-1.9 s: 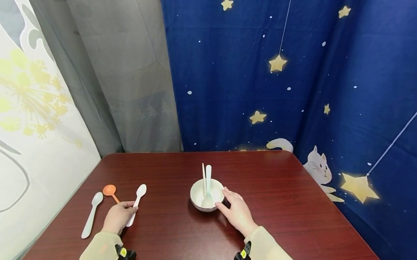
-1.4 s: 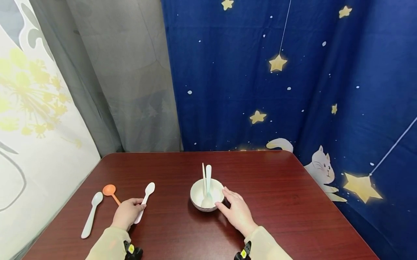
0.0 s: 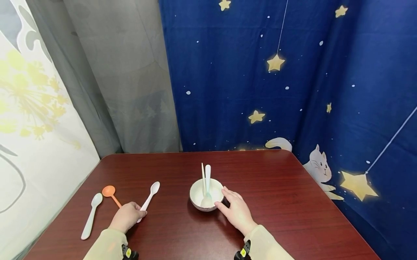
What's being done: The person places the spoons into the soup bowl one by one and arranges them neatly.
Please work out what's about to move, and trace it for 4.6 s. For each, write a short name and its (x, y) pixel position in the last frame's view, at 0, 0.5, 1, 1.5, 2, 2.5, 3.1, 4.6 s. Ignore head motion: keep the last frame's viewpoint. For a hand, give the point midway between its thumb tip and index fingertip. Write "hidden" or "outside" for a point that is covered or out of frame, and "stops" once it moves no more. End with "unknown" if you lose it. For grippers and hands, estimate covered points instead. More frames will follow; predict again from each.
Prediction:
pale pinkish-white spoon: (149, 199) (149, 197) (147, 194) (146, 192) (147, 191) (147, 192) (151, 191) (180, 174)
left hand: (138, 214) (137, 210) (135, 203) (134, 198) (132, 194) (132, 190) (133, 185) (166, 162)

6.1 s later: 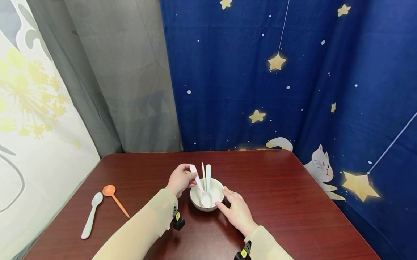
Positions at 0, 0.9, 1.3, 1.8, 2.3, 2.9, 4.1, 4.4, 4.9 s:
left hand: (191, 171) (192, 173) (194, 173) (197, 174) (190, 171) (173, 173) (128, 187) (121, 189) (116, 194)

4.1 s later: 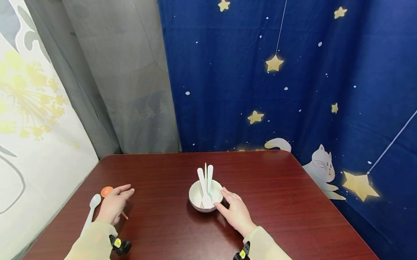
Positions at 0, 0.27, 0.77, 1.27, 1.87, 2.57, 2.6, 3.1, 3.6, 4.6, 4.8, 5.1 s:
orange spoon: (109, 194) (109, 194) (109, 194) (115, 200) (119, 198) (131, 195) (131, 195) (140, 192) (144, 194) stops
left hand: (127, 188) (120, 190) (115, 195) (112, 200) (117, 203) (127, 199) (128, 199) (130, 203) (127, 206) stops

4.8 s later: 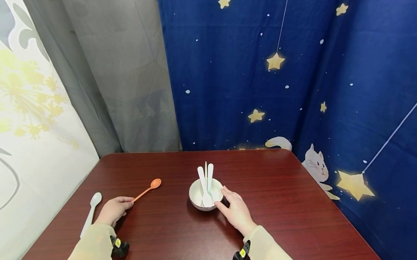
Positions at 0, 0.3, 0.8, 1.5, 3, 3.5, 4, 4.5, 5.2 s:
orange spoon: (145, 192) (144, 192) (142, 190) (141, 189) (143, 193) (146, 189) (153, 183) (161, 180) (170, 178)
left hand: (128, 203) (126, 203) (123, 197) (122, 191) (123, 188) (126, 183) (134, 176) (142, 172) (152, 168)

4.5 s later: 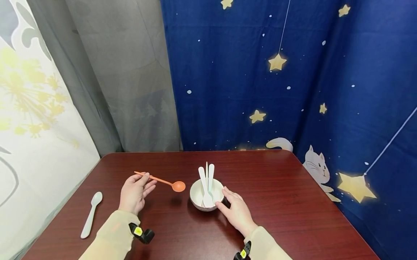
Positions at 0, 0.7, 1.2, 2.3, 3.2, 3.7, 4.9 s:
orange spoon: (162, 181) (171, 178) (178, 179) (193, 183) (198, 188) (199, 187) (202, 187)
left hand: (143, 173) (153, 168) (160, 168) (178, 169) (186, 173) (188, 172) (195, 173)

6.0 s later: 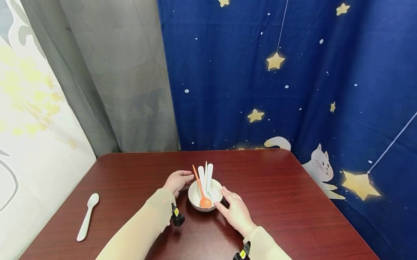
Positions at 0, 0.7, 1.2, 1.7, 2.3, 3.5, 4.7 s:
left hand: (189, 175) (175, 176) (162, 178) (145, 181) (125, 188) (86, 211) (86, 218)

